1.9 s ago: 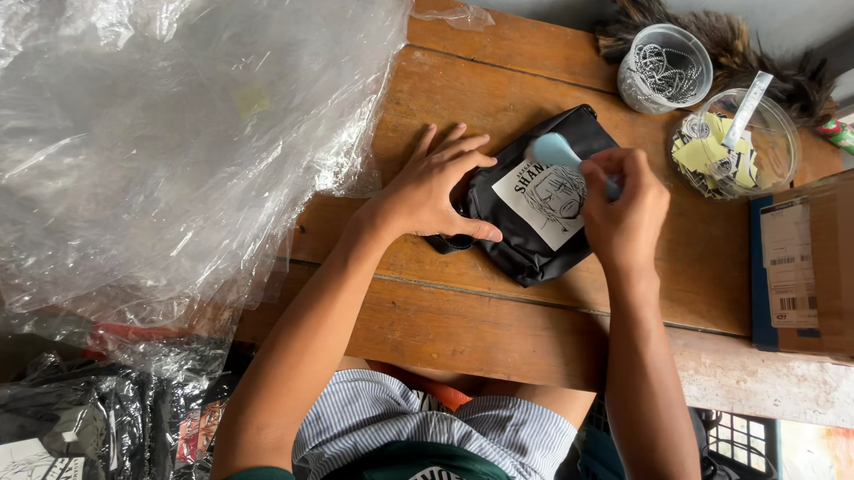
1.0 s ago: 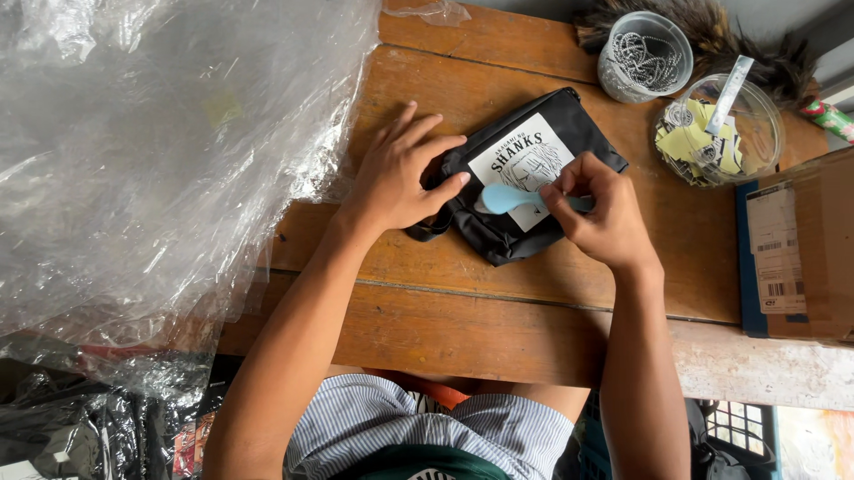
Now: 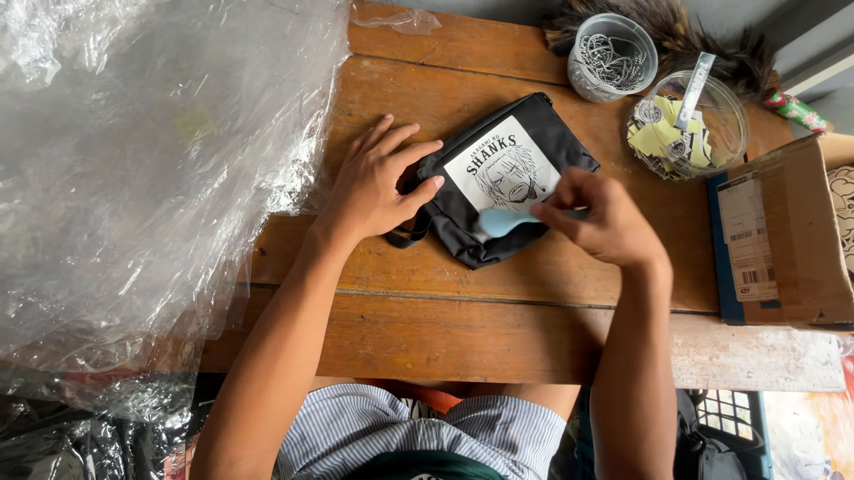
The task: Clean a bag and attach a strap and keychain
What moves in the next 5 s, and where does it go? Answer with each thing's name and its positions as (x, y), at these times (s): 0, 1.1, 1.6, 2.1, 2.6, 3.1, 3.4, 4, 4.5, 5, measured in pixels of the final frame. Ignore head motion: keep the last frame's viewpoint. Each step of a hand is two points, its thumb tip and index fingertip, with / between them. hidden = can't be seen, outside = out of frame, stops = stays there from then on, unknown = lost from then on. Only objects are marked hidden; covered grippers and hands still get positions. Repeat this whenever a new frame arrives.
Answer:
black zip pouch with Shanks print: (504, 179) (495, 161) (494, 157) (495, 160) (495, 158) (495, 157) (496, 163) (491, 164) (491, 166) (487, 158)
light blue cleaning brush: (528, 217) (530, 184) (538, 178) (520, 199) (568, 177) (568, 156) (488, 171) (521, 137) (551, 126) (580, 119)
left hand: (435, 183)/(439, 147) (438, 181)/(431, 141) (437, 180)/(429, 141) (436, 183)/(429, 143) (438, 182)/(427, 144) (441, 184)/(428, 144) (451, 205)/(426, 149) (451, 204)/(428, 148) (448, 202)/(432, 146) (426, 165)/(411, 136)
right hand: (540, 215)/(566, 210) (541, 183)/(561, 179) (549, 182)/(542, 185) (535, 200)/(523, 209) (584, 174)/(569, 192) (580, 155)/(575, 177) (497, 178)/(498, 175) (526, 139)/(526, 140) (548, 131)/(552, 131) (583, 129)/(583, 123)

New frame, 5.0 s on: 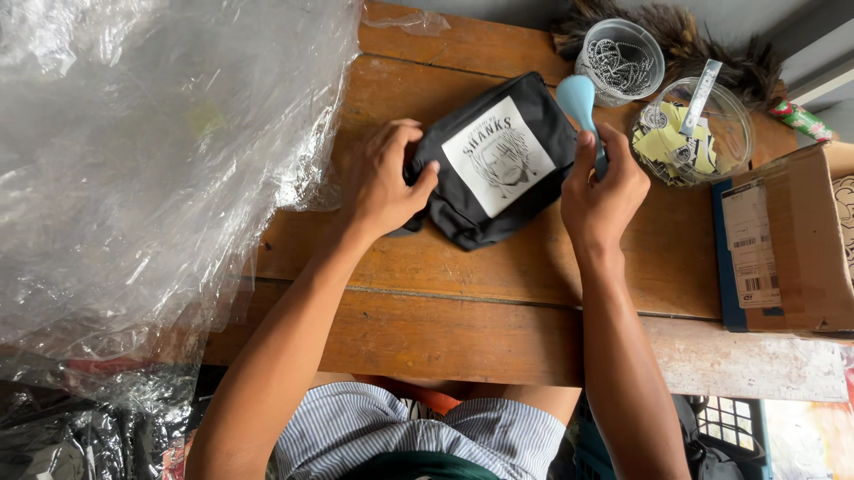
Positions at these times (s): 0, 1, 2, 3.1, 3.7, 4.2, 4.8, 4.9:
black zip pouch with Shanks print: (494, 160) (509, 98) (482, 130) (471, 125) (472, 120) stops
light blue cleaning brush: (587, 124) (510, 177) (613, 133) (521, 172) (557, 147) (511, 167) (474, 166) (502, 150)
left hand: (434, 166)/(420, 136) (457, 156)/(461, 154) (497, 212)/(489, 183) (483, 217)/(452, 148) (477, 209)/(490, 175) (462, 207)/(417, 112) (461, 208)/(415, 96) (461, 205)/(418, 95)
right hand: (590, 134)/(590, 129) (534, 190)/(512, 179) (626, 142)/(607, 148) (526, 181)/(528, 172) (560, 156)/(561, 153) (517, 176)/(518, 171) (479, 177)/(473, 164) (510, 158)/(504, 142)

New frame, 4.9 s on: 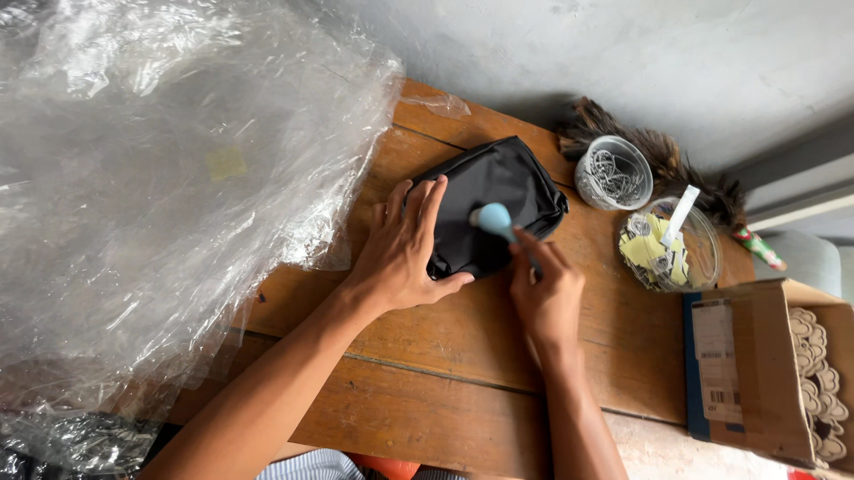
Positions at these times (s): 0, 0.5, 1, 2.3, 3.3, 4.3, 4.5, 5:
black zip pouch with Shanks print: (490, 204) (491, 211) (493, 236) (493, 176) (484, 179) (497, 187) (484, 178) (489, 186)
light blue cleaning brush: (510, 236) (464, 252) (547, 222) (598, 229) (609, 264) stops
left hand: (465, 282)/(443, 176) (466, 294)/(445, 178) (465, 307)/(467, 204) (457, 230)/(465, 211) (434, 264)/(440, 194) (451, 259)/(453, 240) (452, 252)/(450, 236) (442, 258)/(442, 244)
right hand: (516, 245)/(513, 230) (486, 264)/(472, 242) (555, 231)/(555, 216) (601, 234)/(591, 240) (576, 246)/(603, 241) (463, 267)/(476, 263) (462, 262)/(478, 255) (471, 265)/(478, 257)

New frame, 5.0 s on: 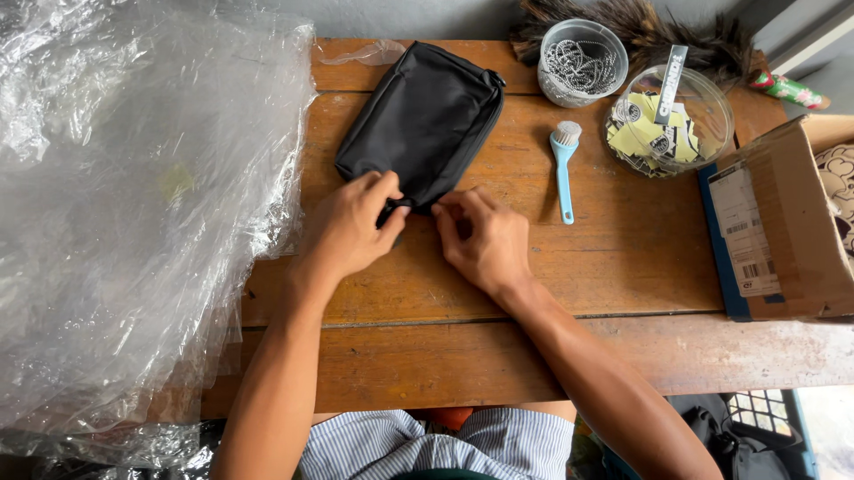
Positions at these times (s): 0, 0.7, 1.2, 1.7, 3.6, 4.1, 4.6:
black zip pouch with Shanks print: (420, 125) (421, 138) (443, 147) (437, 157) (406, 103) stops
black shoulder strap with clips: hidden hidden hidden hidden (316, 180) (270, 208) (365, 314)
left hand: (402, 214)/(397, 201) (390, 209)/(376, 166) (419, 178)/(421, 164) (396, 165)/(404, 158) unknown
right hand: (437, 212)/(442, 202) (495, 175)/(515, 167) (445, 194)/(444, 176) (416, 231)/(436, 156) (597, 186)/(579, 194) (578, 192)/(593, 218) outside/(782, 194)

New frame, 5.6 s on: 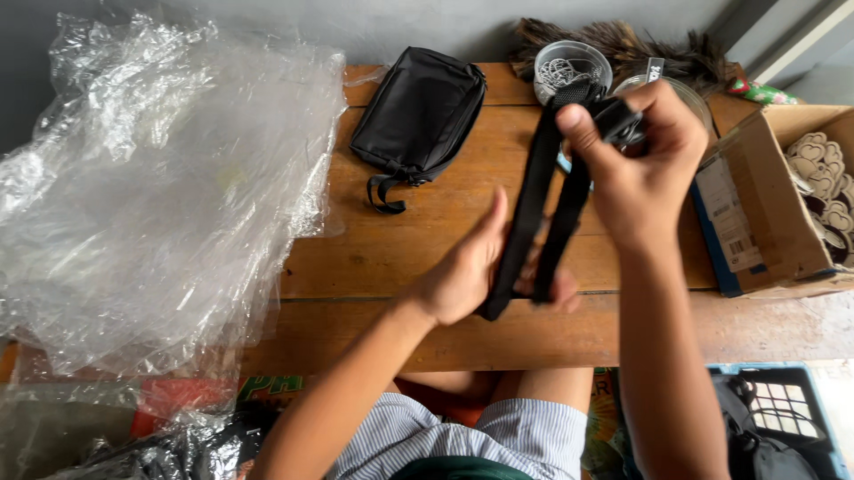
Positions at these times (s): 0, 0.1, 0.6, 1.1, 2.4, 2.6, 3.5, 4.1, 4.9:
black shoulder strap with clips: (547, 213) (521, 223) (501, 240) (543, 249) (504, 244) stops
skull and crossbones keychain charm: hidden hidden hidden hidden hidden hidden (608, 105) (509, 86) (510, 80)
left hand: (507, 200)/(569, 251) (516, 244)/(534, 243) (411, 258)/(402, 251) (463, 260)/(448, 250) (718, 300)/(724, 247) (823, 208)/(818, 164) (621, 113)/(607, 110) (509, 95)/(499, 91) (513, 79)/(504, 85)
right hand: (565, 117)/(608, 135) (578, 117)/(623, 139) (606, 217)/(640, 231) (622, 208)/(656, 225) (807, 182)/(799, 163) (767, 197)/(771, 184) (836, 138)/(845, 115) (556, 118)/(555, 72) (563, 74)/(569, 71)

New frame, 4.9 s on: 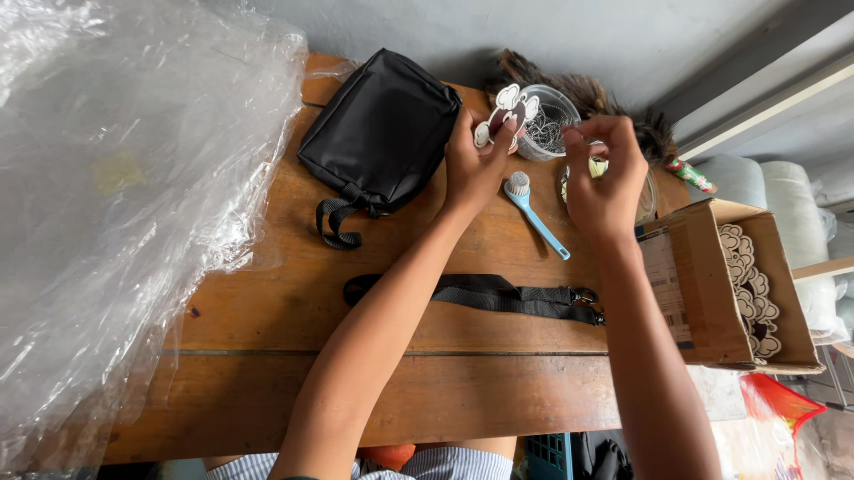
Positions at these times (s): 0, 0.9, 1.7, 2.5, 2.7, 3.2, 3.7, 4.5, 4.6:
skull and crossbones keychain charm: (506, 120) (460, 222) (454, 222) (454, 227) (459, 227) (459, 227) (463, 224) (450, 227) (448, 223)
small metal ball chain: (568, 131) (479, 212) (463, 216) (473, 215) (480, 212) (477, 212) (491, 207) (485, 212) (479, 212)
left hand: (512, 122)/(499, 124) (457, 209)/(463, 182) (452, 192)/(456, 196) (466, 209)/(470, 211) (448, 189)/(458, 183) (461, 203)/(458, 211) (467, 235)/(471, 187) (462, 247)/(441, 179) (462, 244)/(441, 181)
right hand: (569, 134)/(576, 133) (476, 211)/(477, 212) (467, 218)/(468, 222) (474, 216)/(467, 227) (481, 215)/(473, 226) (482, 212)/(480, 215) (495, 208)/(491, 202) (488, 212)/(482, 209) (485, 213)/(478, 210)

